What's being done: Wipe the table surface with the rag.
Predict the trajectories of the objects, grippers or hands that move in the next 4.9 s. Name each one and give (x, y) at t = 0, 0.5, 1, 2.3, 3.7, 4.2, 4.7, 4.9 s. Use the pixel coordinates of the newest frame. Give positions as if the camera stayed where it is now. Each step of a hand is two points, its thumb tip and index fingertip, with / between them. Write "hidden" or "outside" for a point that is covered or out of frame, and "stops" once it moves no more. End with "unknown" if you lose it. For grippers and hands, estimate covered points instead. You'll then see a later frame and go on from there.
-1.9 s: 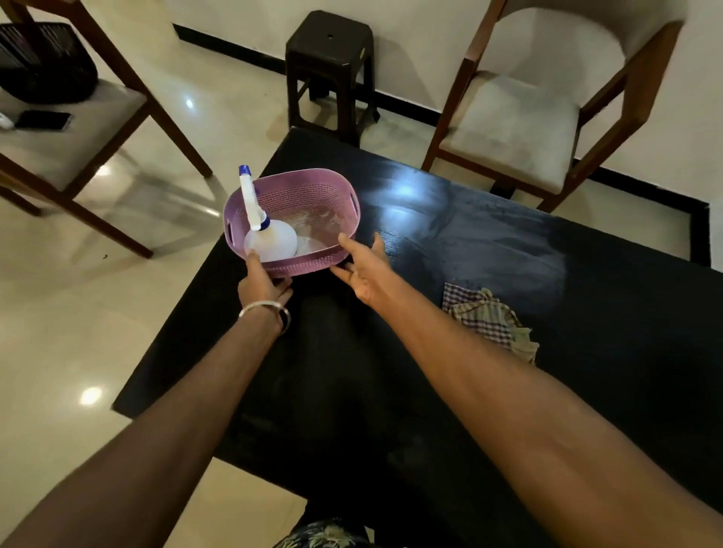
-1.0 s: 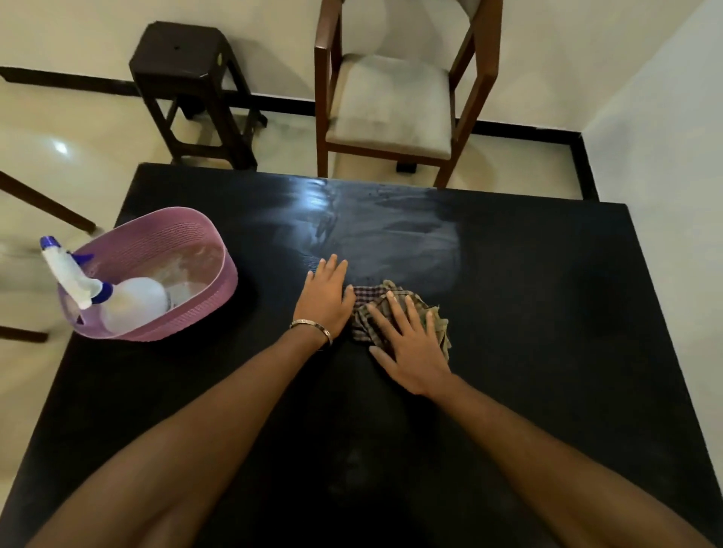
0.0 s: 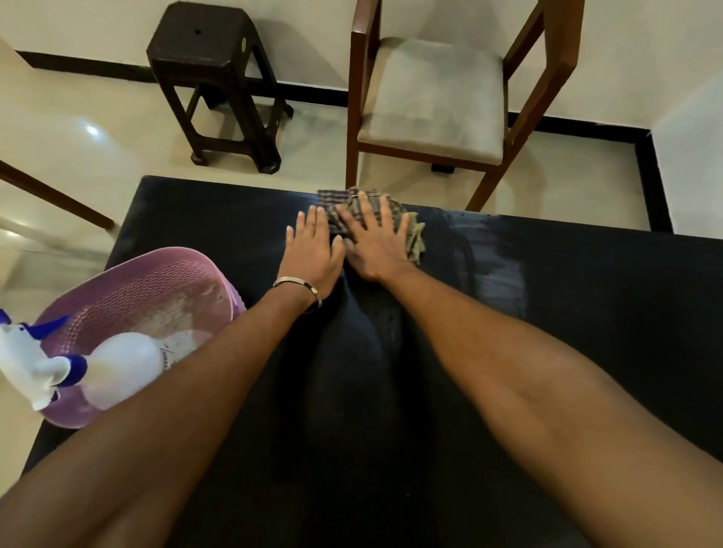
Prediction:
checkered rag: (372, 224) (499, 232) (513, 267) (377, 356) (449, 260) (552, 332) (435, 419) (409, 497)
left hand: (336, 235)/(320, 207) (367, 238)/(352, 208) (356, 250)/(339, 218) (352, 290)/(333, 253) (373, 284)/(357, 246) (367, 307)/(357, 265) (395, 356)/(384, 309) (407, 395)/(395, 342)
right hand: (342, 241)/(343, 204) (473, 235)/(477, 208) (481, 264)/(498, 236) (320, 365)/(318, 328) (420, 270)/(420, 236) (514, 324)/(531, 296) (390, 418)/(397, 376) (361, 499)/(359, 449)

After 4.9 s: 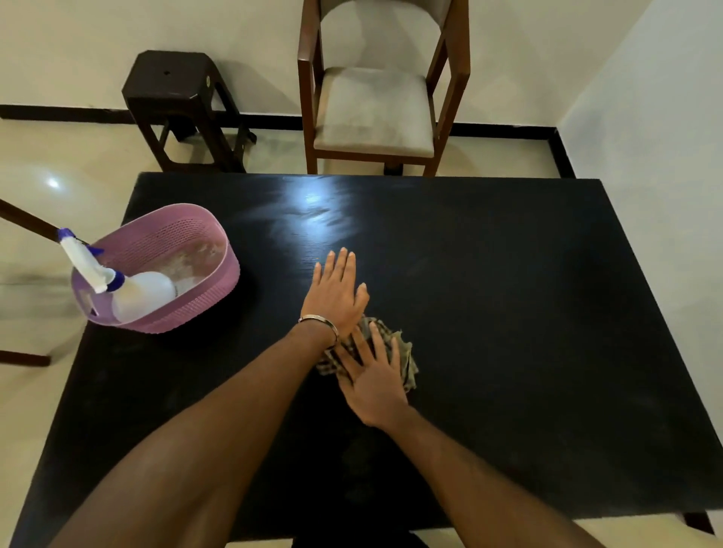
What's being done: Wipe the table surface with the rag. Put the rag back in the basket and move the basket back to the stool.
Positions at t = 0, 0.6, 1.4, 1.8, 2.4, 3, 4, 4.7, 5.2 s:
checkered rag: (371, 354) (524, 412) (323, 454) (225, 416) (218, 401) (223, 411) (210, 378) (208, 291) (159, 223)
left hand: (360, 284)/(349, 253) (364, 374)/(348, 337) (287, 391)/(272, 353) (191, 375)/(186, 336) (183, 363)/(191, 347) (219, 381)/(211, 377) (180, 332)/(214, 348) (176, 258)/(198, 260) (146, 188)/(158, 196)
right hand: (339, 373)/(334, 342) (495, 419)/(503, 382) (280, 490)/(278, 446) (192, 456)/(177, 419) (183, 429)/(186, 390) (233, 415)/(265, 384) (203, 384)/(205, 361) (231, 293)/(229, 281) (167, 223)/(173, 225)

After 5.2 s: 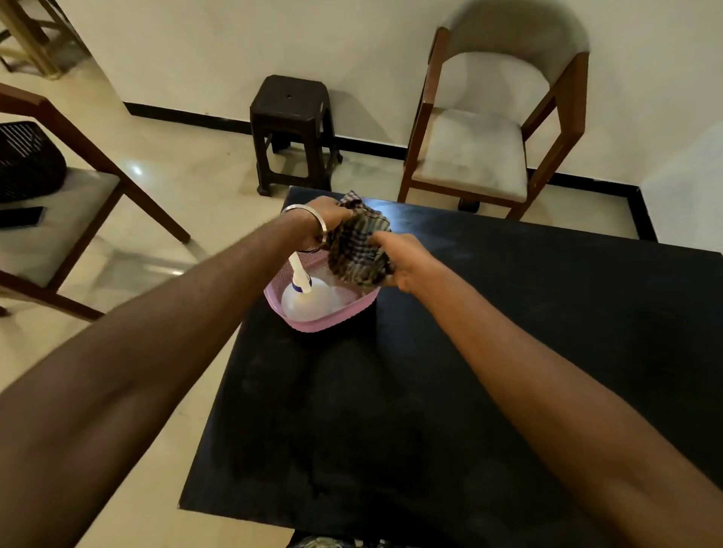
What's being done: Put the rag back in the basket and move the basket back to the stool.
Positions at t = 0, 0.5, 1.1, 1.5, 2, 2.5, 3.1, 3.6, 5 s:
pink plastic basket: (322, 282) (322, 282) (322, 282) (327, 278) (325, 277) (325, 277) (323, 298) (303, 344) (63, 242)
checkered rag: (359, 242) (346, 257) (343, 269) (344, 272) (340, 273) (340, 273) (340, 297) (326, 345) (79, 243)
left hand: (352, 212)/(350, 217) (335, 237)/(327, 240) (333, 242)/(328, 237) (303, 203)/(311, 214) (229, 270)/(230, 273) (279, 295)/(274, 289) (274, 317)/(261, 299) (234, 358)/(226, 341) outside
right hand: (367, 243)/(364, 245) (352, 255)/(353, 257) (356, 257)/(363, 259) (380, 252)/(379, 258) (382, 255)/(386, 261) (377, 261)/(366, 266) (385, 303)/(371, 282) (376, 359)/(367, 317) (116, 255)/(110, 231)

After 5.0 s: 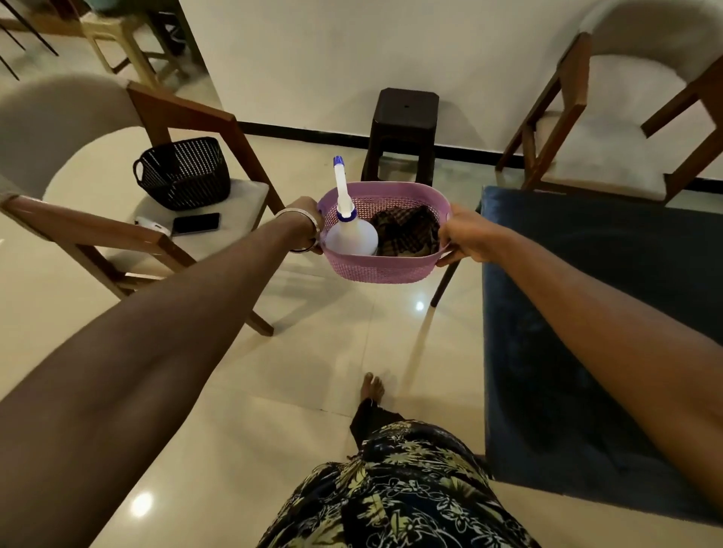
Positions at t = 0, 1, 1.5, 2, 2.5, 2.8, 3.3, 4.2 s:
pink plastic basket: (384, 232) (380, 75) (393, 43) (413, 44) (412, 73) (411, 83) (411, 86) (408, 39)
checkered rag: (404, 232) (393, 78) (404, 46) (421, 48) (419, 76) (418, 86) (418, 89) (414, 50)
left hand: (330, 233)/(326, 225) (346, 79)/(345, 77) (361, 43)/(360, 45) (387, 38)/(384, 44) (390, 67)/(388, 70) (390, 77)/(387, 80) (391, 79)/(387, 83) (393, 32)/(393, 32)
right hand: (440, 242)/(425, 222) (414, 84)/(408, 67) (420, 48)/(417, 41) (434, 53)/(434, 47) (432, 79)/(434, 76) (432, 92)/(432, 87) (431, 96)/(432, 93) (425, 51)/(430, 51)

